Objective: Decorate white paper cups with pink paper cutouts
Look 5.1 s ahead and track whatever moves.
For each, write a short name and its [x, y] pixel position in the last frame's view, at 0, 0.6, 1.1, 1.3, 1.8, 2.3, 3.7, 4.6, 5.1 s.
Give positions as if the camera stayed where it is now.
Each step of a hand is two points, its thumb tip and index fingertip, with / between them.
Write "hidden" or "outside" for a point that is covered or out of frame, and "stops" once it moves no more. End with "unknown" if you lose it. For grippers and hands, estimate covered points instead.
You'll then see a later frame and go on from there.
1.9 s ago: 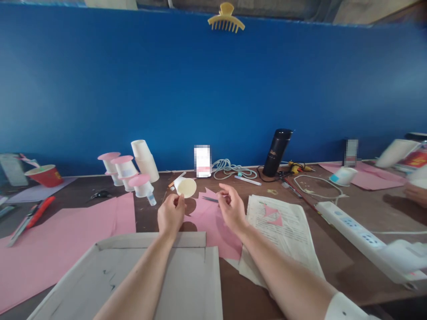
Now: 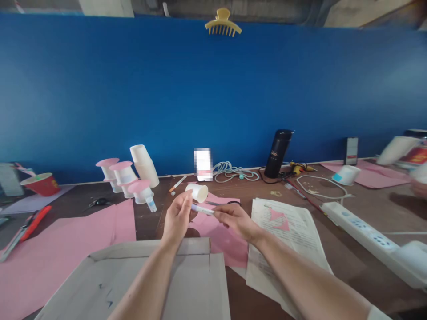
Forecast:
white paper cup: [197, 192] [197, 192] [197, 192] [197, 192] [215, 179] [207, 170] [219, 194] [203, 186] [204, 191]
white marker pen: [206, 211] [230, 201] [245, 193] [238, 191] [240, 192] [245, 193] [238, 197] [237, 200] [234, 199]
light blue marker cap: [194, 207] [214, 213] [209, 214] [207, 214] [203, 215] [203, 215] hidden hidden hidden
right hand: [216, 212]/[212, 217] [222, 198]/[216, 207] [240, 183]/[237, 191] [238, 185]/[232, 188] [236, 186]/[229, 189] [237, 189]/[230, 189] [226, 198]/[231, 186] [230, 197]/[228, 190] [227, 200]/[224, 191]

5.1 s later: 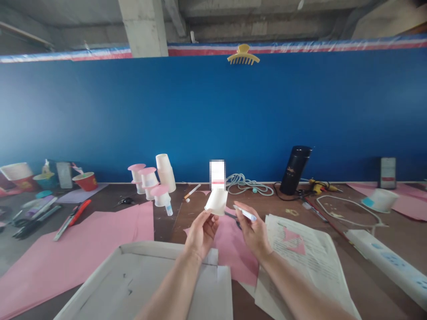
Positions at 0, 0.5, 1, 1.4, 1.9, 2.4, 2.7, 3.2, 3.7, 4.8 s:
white marker pen: [245, 212] [248, 213] [247, 218] [242, 224] stops
left hand: [210, 212]/[209, 211] [209, 212]/[208, 212] [212, 212]/[213, 212] [215, 214]/[216, 213] [218, 214]/[220, 214] [220, 214]/[221, 215] stops
right hand: [238, 213]/[236, 203] [240, 212]/[238, 203] [238, 216]/[236, 205] [235, 222]/[229, 210] [231, 224]/[226, 214] [231, 225]/[225, 215] [231, 225]/[224, 215] [231, 225]/[225, 215] [231, 224]/[225, 214] [232, 224]/[227, 211]

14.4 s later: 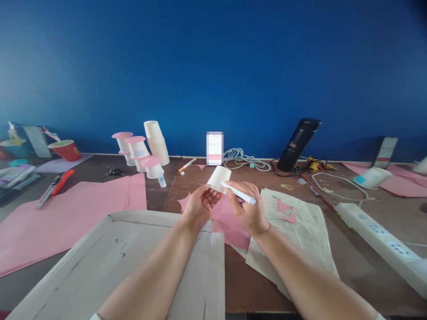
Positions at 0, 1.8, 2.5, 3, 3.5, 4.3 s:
white marker pen: [240, 194] [247, 184] [253, 183] [244, 192] [240, 191] [239, 192]
right hand: [230, 191]/[226, 184] [239, 178]/[236, 176] [245, 180]/[243, 169] [233, 188]/[229, 181] [231, 190]/[227, 182] [230, 191]/[226, 184]

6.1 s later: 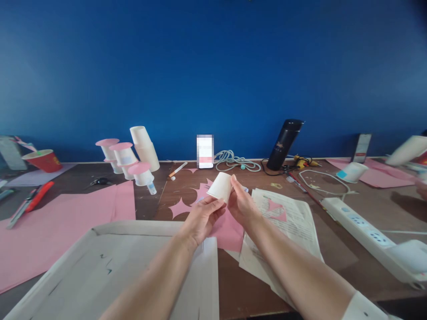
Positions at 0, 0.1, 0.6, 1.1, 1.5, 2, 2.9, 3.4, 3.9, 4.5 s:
white paper cup: [220, 188] [221, 187] [209, 182] [206, 181] stops
white marker pen: [244, 189] [245, 189] [250, 181] [236, 193] [231, 195] stops
left hand: [223, 200]/[224, 197] [219, 196]/[220, 195] [202, 191]/[199, 193] [201, 190]/[200, 189] [206, 191]/[206, 189] [207, 191]/[207, 188] [208, 190]/[209, 189] stops
right hand: [234, 177]/[221, 180] [232, 176]/[221, 179] [242, 177]/[243, 171] [226, 191]/[222, 183] [221, 194]/[216, 188] stops

